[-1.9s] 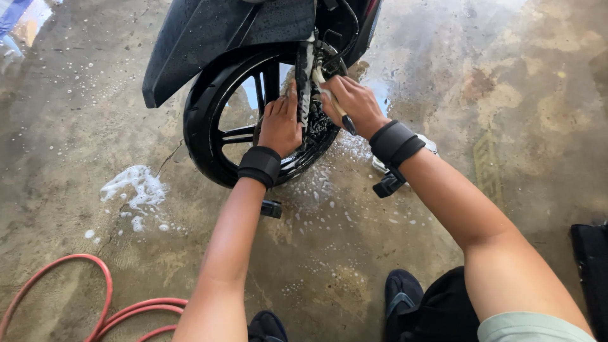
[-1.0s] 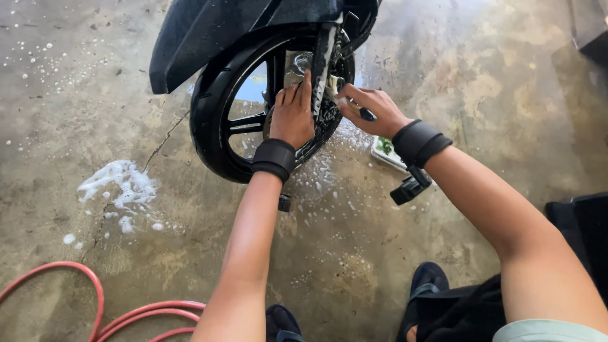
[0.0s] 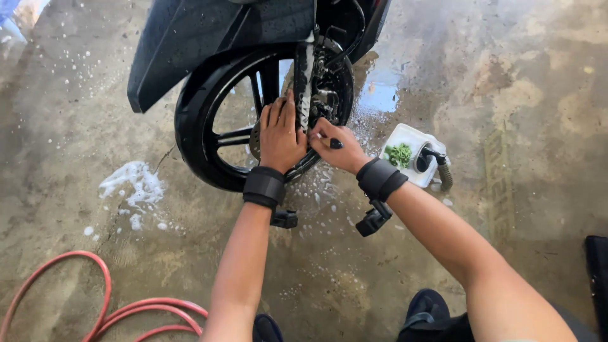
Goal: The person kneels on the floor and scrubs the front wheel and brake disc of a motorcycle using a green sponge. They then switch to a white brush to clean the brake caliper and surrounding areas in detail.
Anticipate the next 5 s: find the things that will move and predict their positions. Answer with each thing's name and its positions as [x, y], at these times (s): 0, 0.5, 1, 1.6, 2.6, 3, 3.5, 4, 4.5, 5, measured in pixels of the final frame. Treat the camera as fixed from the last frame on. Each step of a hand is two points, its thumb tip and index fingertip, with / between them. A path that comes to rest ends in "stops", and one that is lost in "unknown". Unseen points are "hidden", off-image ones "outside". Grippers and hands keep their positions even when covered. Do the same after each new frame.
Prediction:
small brush with pale bristles and black-tipped handle: [325, 139] [336, 119] [332, 135] [323, 149] [325, 149] [332, 142] [337, 134] [327, 149] [336, 139] [326, 150]
right hand: [312, 140]/[315, 132] [325, 114]/[327, 115] [320, 127]/[322, 124] [316, 150]/[317, 141] [317, 149]/[319, 140] [327, 144]/[324, 134] [335, 137]/[331, 124] [321, 154]/[316, 143] [332, 142]/[327, 129] [320, 154]/[314, 144]

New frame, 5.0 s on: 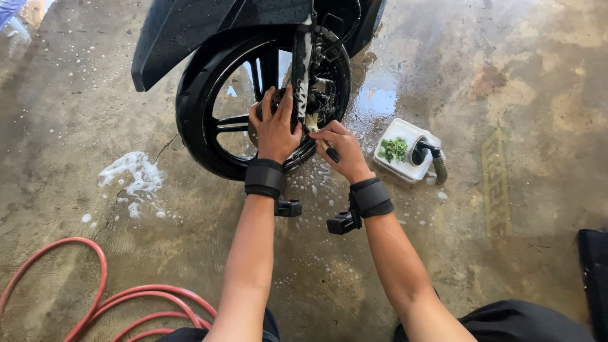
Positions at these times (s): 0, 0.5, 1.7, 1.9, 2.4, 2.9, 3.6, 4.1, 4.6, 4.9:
small brush with pale bristles and black-tipped handle: [322, 141] [327, 132] [331, 134] [339, 129] [348, 120] [333, 136] [334, 120] [333, 124] [328, 126] [321, 134]
right hand: [317, 144]/[311, 134] [322, 136]/[316, 124] [326, 137]/[327, 130] [335, 130]/[333, 124] [342, 120]/[343, 111] [328, 137]/[326, 129] [330, 122]/[330, 111] [325, 122]/[327, 112] [323, 126]/[326, 118] [315, 134]/[317, 124]

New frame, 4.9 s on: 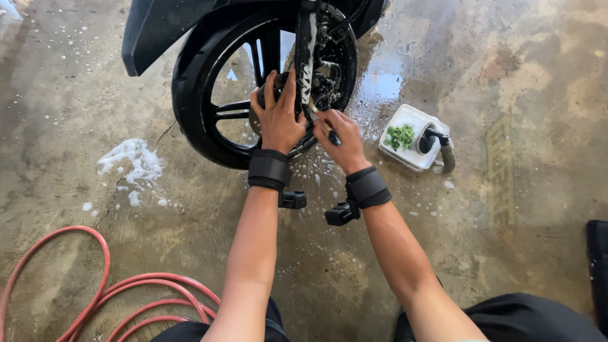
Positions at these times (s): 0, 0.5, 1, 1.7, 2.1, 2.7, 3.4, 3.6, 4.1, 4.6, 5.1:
small brush with pale bristles and black-tipped handle: [324, 125] [338, 113] [328, 123] [327, 123] [334, 114] [333, 112] [325, 122] [326, 121] [333, 107] [330, 102] [321, 116]
right hand: [317, 125]/[320, 115] [332, 112]/[332, 103] [324, 125]/[322, 117] [321, 127]/[319, 118] [329, 114]/[327, 103] [324, 110]/[331, 106] [318, 122]/[321, 119] [318, 123]/[321, 119] [326, 106]/[325, 104] [324, 101]/[325, 95] [313, 115]/[315, 108]

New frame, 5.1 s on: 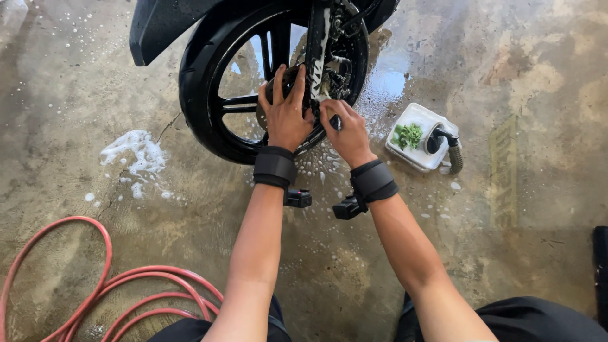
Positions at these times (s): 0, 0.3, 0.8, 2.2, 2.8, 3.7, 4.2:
small brush with pale bristles and black-tipped handle: [330, 111] [335, 111] [342, 112] [334, 118] [336, 103] [328, 118] [332, 109]
right hand: [322, 111]/[324, 103] [327, 108]/[327, 104] [333, 109]/[330, 110] [325, 116]/[325, 111] [329, 98]/[328, 91] [321, 118]/[320, 115] [324, 108]/[321, 102]

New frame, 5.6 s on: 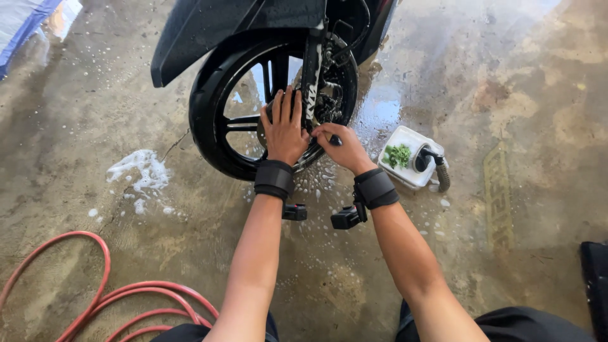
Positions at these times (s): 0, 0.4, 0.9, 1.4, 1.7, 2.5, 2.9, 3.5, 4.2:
small brush with pale bristles and black-tipped handle: [326, 134] [331, 121] [327, 124] [326, 135] [328, 130] [328, 132] [329, 133] [333, 122] [328, 132]
right hand: [318, 135]/[316, 131] [326, 121]/[321, 114] [320, 130]/[317, 122] [319, 137]/[315, 136] [320, 131]/[316, 124] [317, 132]/[314, 126] [322, 135]/[318, 133] [329, 122]/[325, 116] [319, 134]/[316, 133]

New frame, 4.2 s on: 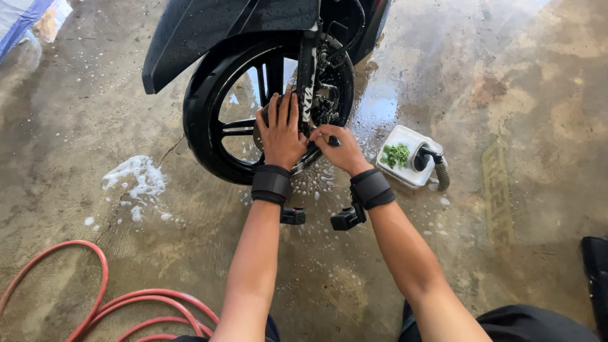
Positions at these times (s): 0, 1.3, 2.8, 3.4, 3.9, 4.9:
small brush with pale bristles and black-tipped handle: [325, 136] [321, 138] [333, 136] [390, 149] [396, 160] [375, 118]
left hand: [300, 131]/[294, 96] [299, 133]/[292, 96] [297, 129]/[296, 98] [355, 162]/[363, 151] [366, 178]/[372, 164] [337, 149]/[343, 144]
right hand: [316, 138]/[313, 137] [313, 142]/[311, 141] [328, 138]/[323, 138] [388, 148]/[393, 148] [389, 158]/[393, 158] [375, 112]/[376, 117]

